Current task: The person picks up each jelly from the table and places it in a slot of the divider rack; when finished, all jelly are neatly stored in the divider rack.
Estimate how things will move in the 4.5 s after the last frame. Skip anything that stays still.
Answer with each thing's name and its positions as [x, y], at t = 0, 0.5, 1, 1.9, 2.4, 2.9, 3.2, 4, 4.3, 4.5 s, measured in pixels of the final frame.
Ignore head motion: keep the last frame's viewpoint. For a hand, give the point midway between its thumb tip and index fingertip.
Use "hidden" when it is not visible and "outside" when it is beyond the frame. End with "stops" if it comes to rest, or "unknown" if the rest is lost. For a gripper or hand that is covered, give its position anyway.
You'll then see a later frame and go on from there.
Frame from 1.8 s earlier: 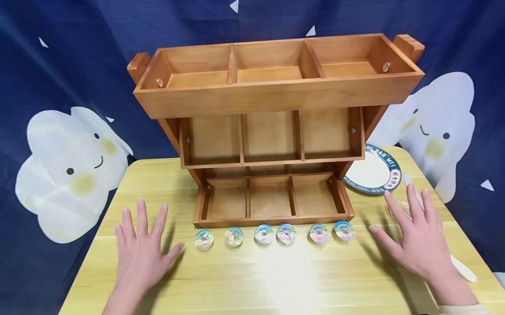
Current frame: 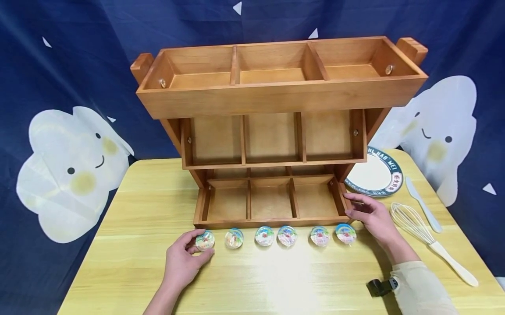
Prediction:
yellow jelly cup: [205, 241] [203, 243] [204, 226] [227, 192] [233, 189] [237, 190] stops
left hand: [207, 244] [205, 247] [207, 228] [228, 195] [235, 191] [239, 192] [240, 193] [239, 194] [235, 194] [229, 195]

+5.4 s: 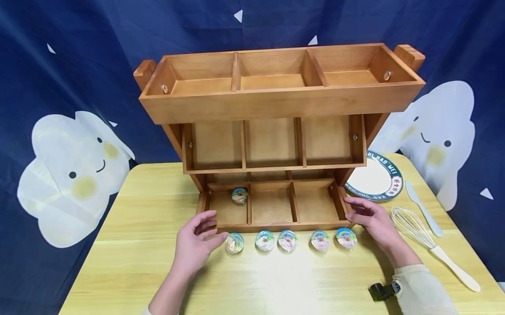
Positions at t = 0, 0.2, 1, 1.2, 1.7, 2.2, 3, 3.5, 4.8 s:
yellow jelly cup: [234, 243] [234, 243] [234, 242] [234, 243] [235, 243] [234, 244] [230, 228] [234, 208] [238, 210]
left hand: [220, 226] [221, 235] [233, 245] [234, 247] [236, 248] [237, 250] [233, 233] [235, 212] [240, 214]

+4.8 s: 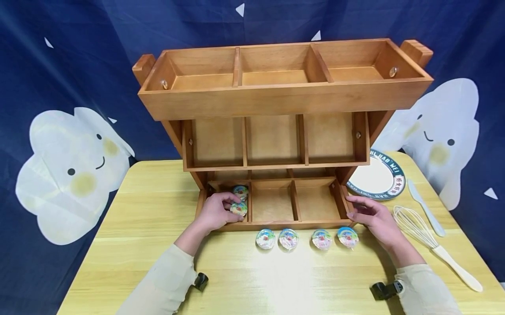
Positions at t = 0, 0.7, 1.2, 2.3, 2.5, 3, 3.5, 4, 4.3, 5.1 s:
white jelly cup: [266, 239] [266, 239] [266, 239] [266, 239] [266, 239] [266, 239] [266, 239] [267, 237] [270, 226] [277, 194]
left hand: [241, 213] [239, 210] [234, 212] [259, 246] [263, 245] [268, 244] [268, 245] [269, 243] [271, 232] [279, 199]

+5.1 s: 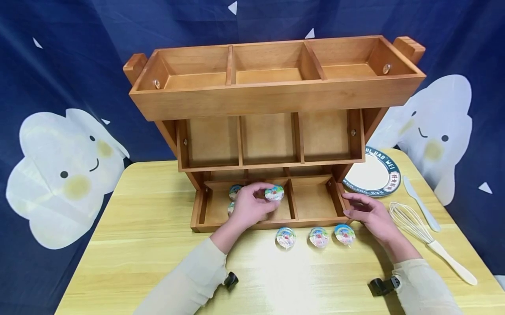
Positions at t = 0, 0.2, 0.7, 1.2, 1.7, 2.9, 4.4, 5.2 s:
left hand: [276, 198] [278, 194] [282, 190] [283, 192] [283, 193] [273, 203] [287, 243] [286, 247]

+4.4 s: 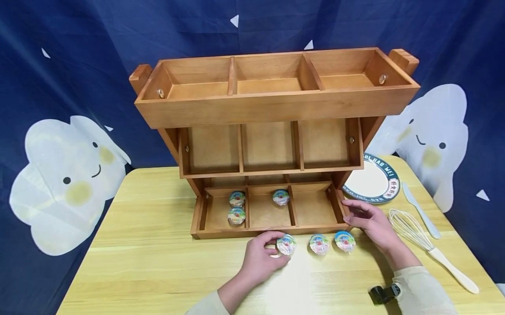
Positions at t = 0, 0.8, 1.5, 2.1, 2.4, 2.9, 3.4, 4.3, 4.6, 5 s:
pale pink jelly cup: [286, 245] [285, 247] [276, 220] [281, 210] [282, 213] stops
left hand: [287, 249] [287, 253] [276, 225] [282, 214] [284, 216] [285, 217] [280, 216] [319, 248] stops

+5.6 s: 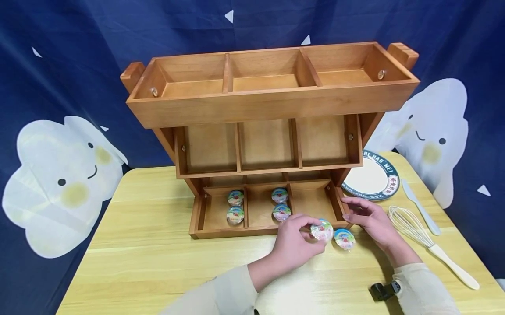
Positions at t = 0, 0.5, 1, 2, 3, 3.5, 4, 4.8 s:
pink jelly cup: [321, 230] [326, 195] [324, 188] [322, 193] stops
blue-lidded jelly cup: [344, 239] [344, 239] [344, 239] [344, 239] [344, 239] [344, 239] [333, 228] [327, 204]
left hand: [324, 236] [331, 198] [328, 192] [326, 195] [347, 246] [347, 245] [336, 235] [332, 208]

